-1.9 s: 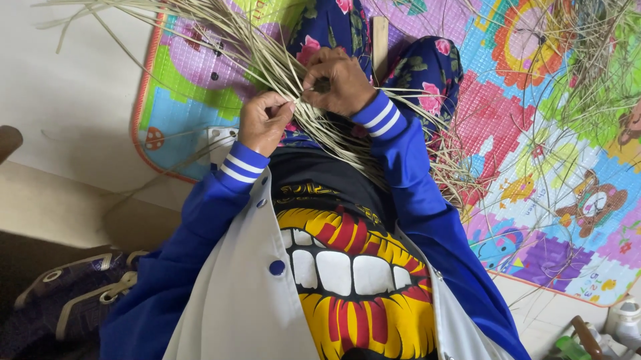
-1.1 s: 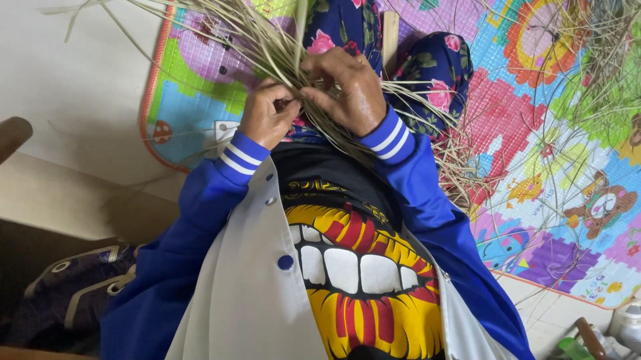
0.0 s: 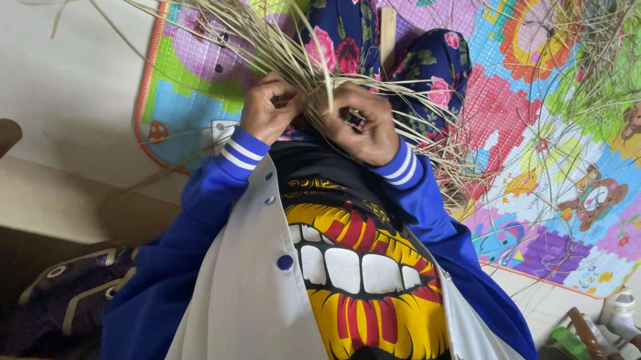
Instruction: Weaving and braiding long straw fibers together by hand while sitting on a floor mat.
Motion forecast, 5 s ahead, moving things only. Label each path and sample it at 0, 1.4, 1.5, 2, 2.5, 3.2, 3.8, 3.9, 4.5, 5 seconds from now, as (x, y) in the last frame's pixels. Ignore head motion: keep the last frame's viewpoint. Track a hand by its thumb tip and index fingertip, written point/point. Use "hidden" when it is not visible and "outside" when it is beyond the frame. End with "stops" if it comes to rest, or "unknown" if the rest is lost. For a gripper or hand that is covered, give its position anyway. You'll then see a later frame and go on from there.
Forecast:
right hand: (318, 119)/(319, 117) (308, 98)/(313, 86) (311, 99)/(316, 94) (301, 97)/(301, 98) (309, 91)/(313, 85) (322, 113)/(326, 106) (317, 107)/(322, 111) (314, 94)/(317, 99) (315, 85)/(322, 73) (319, 104)/(327, 98)

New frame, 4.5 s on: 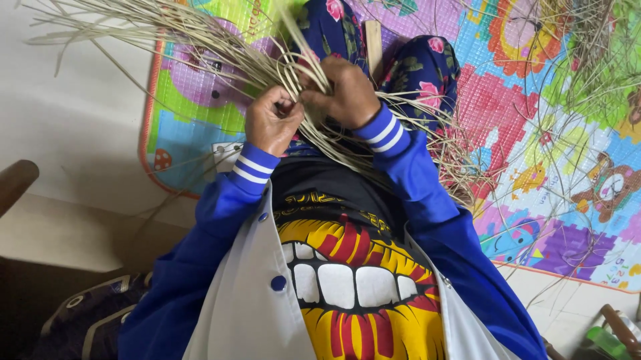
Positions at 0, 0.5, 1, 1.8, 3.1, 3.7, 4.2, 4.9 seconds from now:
left hand: (298, 107)/(290, 110) (303, 108)/(299, 114) (305, 108)/(300, 113) (297, 109)/(292, 101) (303, 103)/(301, 109) (303, 113)/(314, 94) (302, 95)/(297, 103) (301, 88)/(292, 97)
right hand: (305, 94)/(309, 82) (307, 112)/(314, 105) (313, 125)/(327, 124) (306, 94)/(308, 86) (315, 117)/(322, 116) (314, 101)/(315, 98) (329, 112)/(337, 97) (421, 133)/(448, 123)

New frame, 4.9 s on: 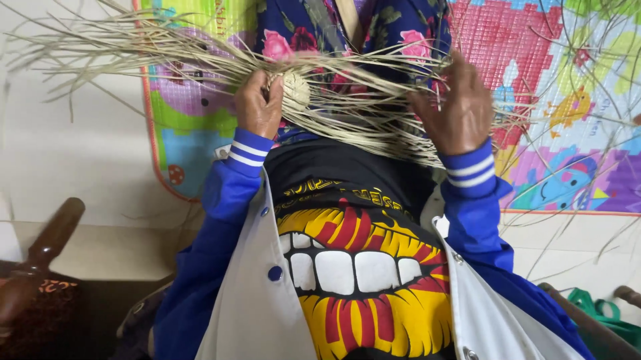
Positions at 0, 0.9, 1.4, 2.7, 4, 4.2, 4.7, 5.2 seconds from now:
partly woven straw bundle: (294, 93) (291, 95) (285, 85) (282, 103) (304, 82) (310, 66) (346, 122) (330, 118)
left hand: (280, 78)/(273, 89) (53, 25)/(50, 34) (247, 113)/(239, 93) (269, 99)/(268, 100) (263, 79)/(256, 67) (244, 82)/(287, 99) outside (145, 135)/(120, 133)
right hand: (418, 94)/(443, 75) (312, 114)/(316, 113) (294, 110)/(307, 113) (286, 135)/(289, 128) (341, 113)/(346, 104) (362, 106)/(362, 94) (382, 136)/(379, 127) (376, 134)/(374, 118)

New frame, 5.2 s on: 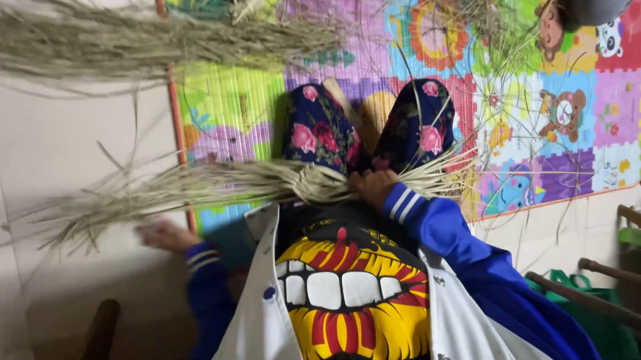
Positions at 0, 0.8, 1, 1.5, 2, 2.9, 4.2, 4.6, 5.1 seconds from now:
partly woven straw bundle: (317, 183) (279, 218) (281, 212) (281, 213) (288, 208) (287, 203) (290, 198) stops
single long straw strand: hidden hidden hidden hidden hidden hidden (119, 186) (264, 194) (303, 165)
left hand: (158, 223)/(136, 224) (226, 215)/(197, 214) (223, 215)/(198, 215) (204, 219)/(189, 219) (218, 174)/(221, 173) (279, 213)/(260, 174) (142, 128)/(127, 114) (204, 162)/(211, 162) (268, 172)/(270, 170)
right hand: (359, 189)/(354, 177) (359, 188)/(362, 185) (362, 192)/(361, 187) (348, 191)/(342, 186) (341, 188)/(339, 183) (399, 197)/(389, 175) (453, 193)/(461, 183) (338, 168)/(333, 161) (353, 147)/(337, 155)

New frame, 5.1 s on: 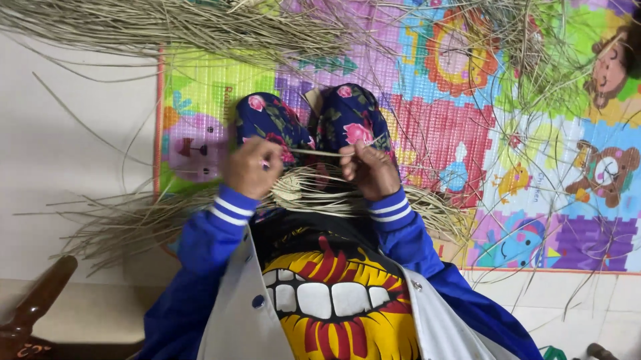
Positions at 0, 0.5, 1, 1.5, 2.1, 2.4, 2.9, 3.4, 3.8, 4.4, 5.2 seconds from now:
single long straw strand: (309, 153) (292, 124) (273, 117) (294, 157) (293, 143) (233, 119) (272, 113) (299, 124) (282, 151) (295, 136) (281, 116)
left hand: (273, 154)/(275, 152) (125, 119)/(131, 123) (235, 124)/(240, 127) (292, 161)/(293, 149) (274, 152)/(282, 161) (99, 154)/(93, 175) (241, 116)/(239, 88) (263, 142)/(262, 137) (123, 137)/(125, 142) (292, 143)/(289, 146) (168, 141)/(165, 156)
right hand: (362, 142)/(345, 148) (502, 138)/(490, 138) (456, 118)/(440, 109) (304, 157)/(306, 159) (306, 138)/(305, 147) (376, 111)/(373, 112) (309, 122)/(313, 117) (352, 107)/(353, 104) (451, 112)/(444, 116) (300, 134)/(298, 134) (396, 95)/(394, 96)

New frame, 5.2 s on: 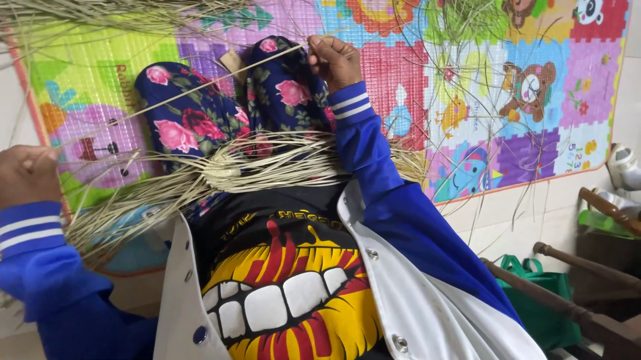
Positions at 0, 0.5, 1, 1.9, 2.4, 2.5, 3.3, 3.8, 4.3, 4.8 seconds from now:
single long straw strand: (185, 94) (171, 93) (164, 90) (156, 115) (213, 96) (216, 100) (216, 111) (208, 120) (211, 97) (204, 110)
right hand: (316, 40)/(313, 43) (328, 38)/(323, 37) (332, 46)/(332, 42) (225, 110)/(213, 106) (223, 81)/(216, 79) (243, 66)/(238, 66) (215, 116)/(208, 118) (209, 142)/(199, 146) (259, 42)/(254, 43) (275, 31)/(264, 29)

